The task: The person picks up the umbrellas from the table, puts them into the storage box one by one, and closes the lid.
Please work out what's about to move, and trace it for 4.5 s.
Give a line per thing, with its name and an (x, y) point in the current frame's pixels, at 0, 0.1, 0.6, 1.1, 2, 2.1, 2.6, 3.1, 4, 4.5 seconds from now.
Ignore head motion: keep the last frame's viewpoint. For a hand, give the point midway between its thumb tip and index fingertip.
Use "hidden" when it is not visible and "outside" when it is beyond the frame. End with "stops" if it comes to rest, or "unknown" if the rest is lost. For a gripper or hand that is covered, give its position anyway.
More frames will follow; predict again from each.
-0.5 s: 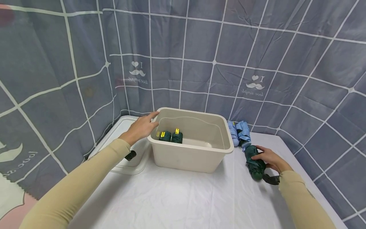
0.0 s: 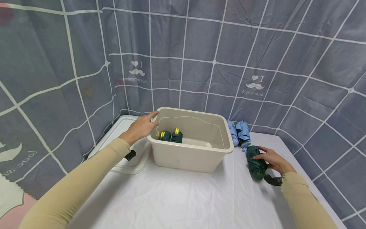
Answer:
dark green folded umbrella: (256, 163) (256, 162) (256, 151) (250, 136) (229, 120) (227, 119) (214, 119) (201, 125) (190, 136) (189, 140)
right hand: (255, 152) (255, 151) (254, 140) (248, 124) (226, 107) (224, 106) (210, 108) (197, 115) (184, 131) (183, 141)

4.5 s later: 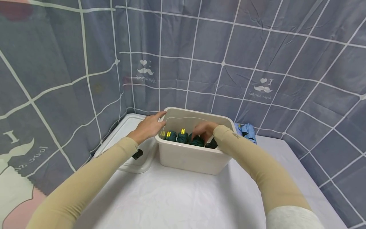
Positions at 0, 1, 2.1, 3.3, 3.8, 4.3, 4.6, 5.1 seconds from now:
right hand: (189, 142) (190, 138) (188, 139) (198, 128) (211, 121) (225, 115) (233, 115) (239, 119)

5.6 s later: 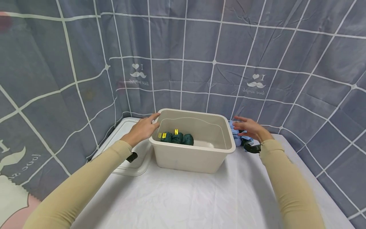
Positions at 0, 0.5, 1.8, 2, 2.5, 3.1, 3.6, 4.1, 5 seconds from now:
blue umbrella with black lining: (245, 137) (245, 137) (244, 133) (244, 133) (244, 133) (245, 135) (245, 135) (247, 136) (246, 122)
right hand: (232, 121) (228, 125) (245, 128) (245, 129) (246, 133) (248, 136) (248, 135) (251, 134) (251, 120)

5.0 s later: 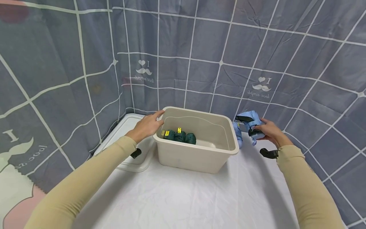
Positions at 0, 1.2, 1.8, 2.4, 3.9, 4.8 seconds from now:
blue umbrella with black lining: (252, 124) (237, 117) (219, 124) (207, 130) (201, 140) (198, 139)
right hand: (256, 122) (238, 112) (221, 120) (209, 127) (199, 140) (197, 141)

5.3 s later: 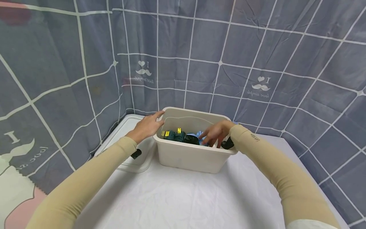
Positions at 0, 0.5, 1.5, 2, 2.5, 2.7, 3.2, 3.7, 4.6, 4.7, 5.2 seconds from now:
right hand: (199, 142) (203, 131) (230, 113) (237, 118) (239, 123) (239, 125) (239, 130) (238, 134) (239, 141) (240, 142) (239, 138)

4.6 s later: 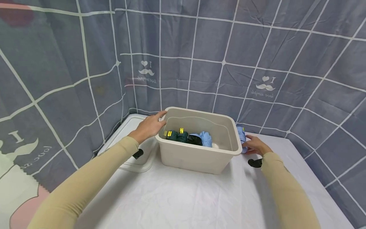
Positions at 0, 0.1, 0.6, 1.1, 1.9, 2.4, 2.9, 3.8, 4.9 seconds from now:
light blue folded umbrella: (242, 139) (242, 140) (242, 140) (242, 140) (245, 139) (249, 128) (247, 120) (233, 121) (216, 136)
right hand: (243, 141) (243, 142) (243, 139) (242, 138) (246, 135) (250, 125) (248, 116) (230, 117) (212, 134)

